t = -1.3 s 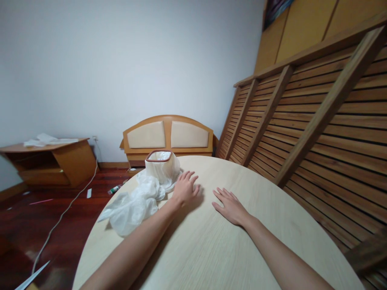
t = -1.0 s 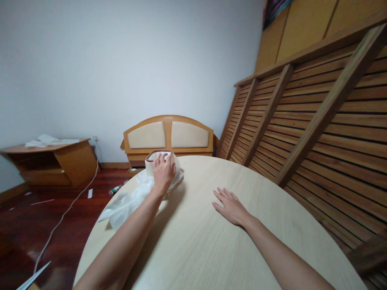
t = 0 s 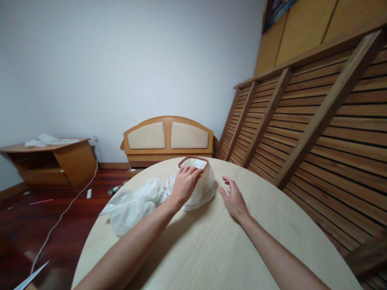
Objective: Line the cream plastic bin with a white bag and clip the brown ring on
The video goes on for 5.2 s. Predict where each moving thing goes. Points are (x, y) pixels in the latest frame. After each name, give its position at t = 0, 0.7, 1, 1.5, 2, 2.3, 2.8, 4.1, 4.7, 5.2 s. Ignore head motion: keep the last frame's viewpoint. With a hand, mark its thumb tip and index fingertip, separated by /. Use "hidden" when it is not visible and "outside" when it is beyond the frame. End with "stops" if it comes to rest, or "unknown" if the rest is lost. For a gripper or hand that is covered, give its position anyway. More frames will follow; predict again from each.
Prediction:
cream plastic bin: (195, 179) (213, 201) (212, 205) (212, 210) (212, 215) (210, 214) (214, 216) (216, 217) (215, 213) (214, 212)
brown square ring: (193, 164) (214, 179) (213, 184) (215, 188) (216, 192) (211, 190) (216, 192) (218, 193) (216, 190) (216, 190)
white bag containing crumpled paper: (197, 189) (213, 216) (209, 220) (209, 222) (208, 228) (207, 227) (209, 229) (210, 230) (209, 225) (208, 225)
left hand: (201, 176)/(203, 171) (224, 189)/(224, 182) (203, 172)/(206, 165) (200, 176)/(205, 174) (205, 176)/(206, 178) (202, 176)/(204, 177) (204, 177)/(205, 178) (203, 177)/(206, 180) (200, 176)/(202, 178) (199, 176)/(201, 178)
right hand: (220, 186)/(222, 177) (224, 171)/(222, 169) (221, 173)/(218, 171) (217, 176)/(216, 179) (213, 181)/(210, 184) (218, 200)/(220, 206) (226, 179)/(226, 182) (223, 175)/(225, 179) (222, 180)/(226, 188) (225, 177)/(227, 181)

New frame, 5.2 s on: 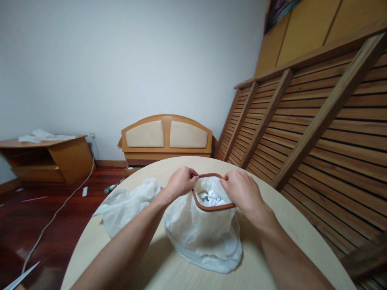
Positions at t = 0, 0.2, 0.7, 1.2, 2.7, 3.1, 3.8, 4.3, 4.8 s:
brown square ring: (213, 192) (213, 191) (212, 188) (213, 188) (213, 187) (213, 186) (213, 184) (222, 187) (231, 182)
left hand: (197, 177)/(199, 179) (196, 177)/(199, 178) (193, 175)/(194, 177) (193, 175)/(193, 178) (193, 173)/(195, 174) (194, 171)/(195, 172) (194, 171)/(195, 172) (201, 171)/(202, 172) (222, 200)/(224, 196)
right hand: (224, 178)/(226, 183) (223, 178)/(225, 182) (225, 186)/(231, 195) (227, 182)/(230, 189) (227, 180)/(230, 188) (227, 180)/(228, 187) (226, 177)/(227, 184) (229, 174)/(228, 177) (236, 172)/(236, 176)

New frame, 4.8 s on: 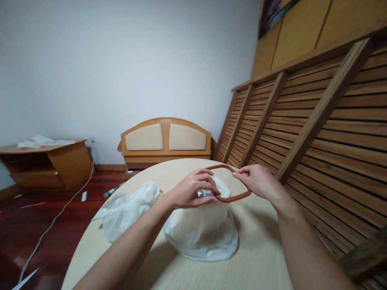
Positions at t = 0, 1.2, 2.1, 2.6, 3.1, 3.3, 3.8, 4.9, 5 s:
cream plastic bin: (209, 210) (207, 210) (207, 210) (207, 210) (208, 210) (208, 210) (207, 192) stops
white bag containing crumpled paper: (202, 224) (202, 222) (202, 221) (202, 221) (202, 223) (202, 222) (204, 203) (204, 197) (204, 197)
left hand: (219, 201)/(221, 197) (212, 206)/(217, 202) (213, 207)/(217, 202) (213, 208)/(217, 202) (213, 208)/(217, 202) (213, 206)/(216, 202) (208, 188)/(211, 187) (177, 186)/(176, 184) (177, 190)/(176, 187)
right hand: (233, 173)/(233, 177) (255, 187)/(258, 189) (257, 193)/(259, 193) (234, 199)/(247, 190) (240, 190)/(252, 183) (240, 189)/(252, 182) unknown

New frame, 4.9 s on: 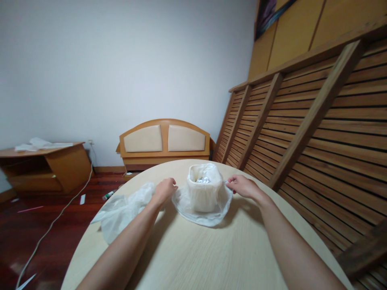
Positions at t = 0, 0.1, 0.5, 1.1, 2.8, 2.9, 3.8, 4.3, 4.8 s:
white bag containing crumpled paper: (203, 197) (203, 197) (205, 192) (207, 180) (219, 173) (219, 173) (212, 188) (207, 187) (204, 183)
left hand: (175, 187)/(175, 185) (176, 191)/(175, 188) (176, 184)/(176, 186) (179, 163)/(180, 164) (178, 158)/(179, 155) (176, 156)/(177, 155) (190, 164)/(188, 164) (190, 158)/(189, 160) (167, 151)/(165, 153)
right hand: (227, 186)/(228, 187) (226, 185)/(227, 186) (229, 178)/(230, 179) (237, 161)/(237, 161) (273, 152)/(274, 154) (271, 151)/(273, 155) (239, 159)/(238, 158) (217, 203)/(211, 175) unknown

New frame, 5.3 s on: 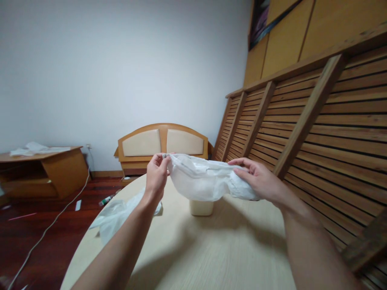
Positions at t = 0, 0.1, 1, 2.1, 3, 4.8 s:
cream plastic bin: (201, 204) (201, 204) (201, 204) (200, 195) (201, 196) (190, 184)
white bag containing crumpled paper: (209, 179) (211, 179) (202, 202) (214, 190) (224, 195) (234, 193)
left hand: (173, 157)/(169, 158) (183, 160)/(177, 163) (208, 229)/(216, 236) (206, 190)/(206, 190) (202, 189)/(200, 191) (189, 178)/(189, 180)
right hand: (231, 169)/(226, 167) (228, 169)/(222, 167) (212, 232)/(206, 186) (217, 180)/(213, 188) (214, 186)/(217, 193) (234, 168)/(234, 172)

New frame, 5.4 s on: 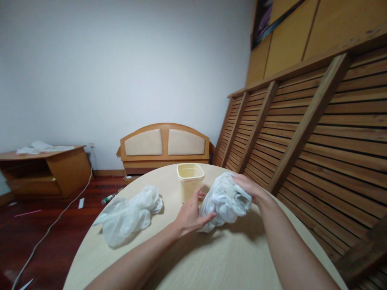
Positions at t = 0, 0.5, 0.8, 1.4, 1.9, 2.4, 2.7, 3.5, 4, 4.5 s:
white bag containing crumpled paper: (224, 202) (227, 213) (220, 218) (219, 221) (214, 225) (212, 224) (213, 226) (210, 229) (205, 226) (208, 226)
left hand: (216, 217)/(204, 188) (203, 215)/(201, 197) (193, 206)/(193, 201) (196, 222)/(196, 201) (192, 208)/(196, 199) (206, 244)/(206, 208) (196, 242)/(204, 215) (200, 245)/(203, 207) (194, 226)/(201, 215) (199, 240)/(198, 222)
right hand: (223, 180)/(223, 185) (232, 194)/(235, 197) (235, 197)/(231, 191) (225, 226)/(217, 206) (222, 248)/(210, 212) (213, 237)/(211, 215) (228, 244)/(212, 208) (218, 240)/(214, 229) (208, 240)/(207, 232) (217, 244)/(209, 224)

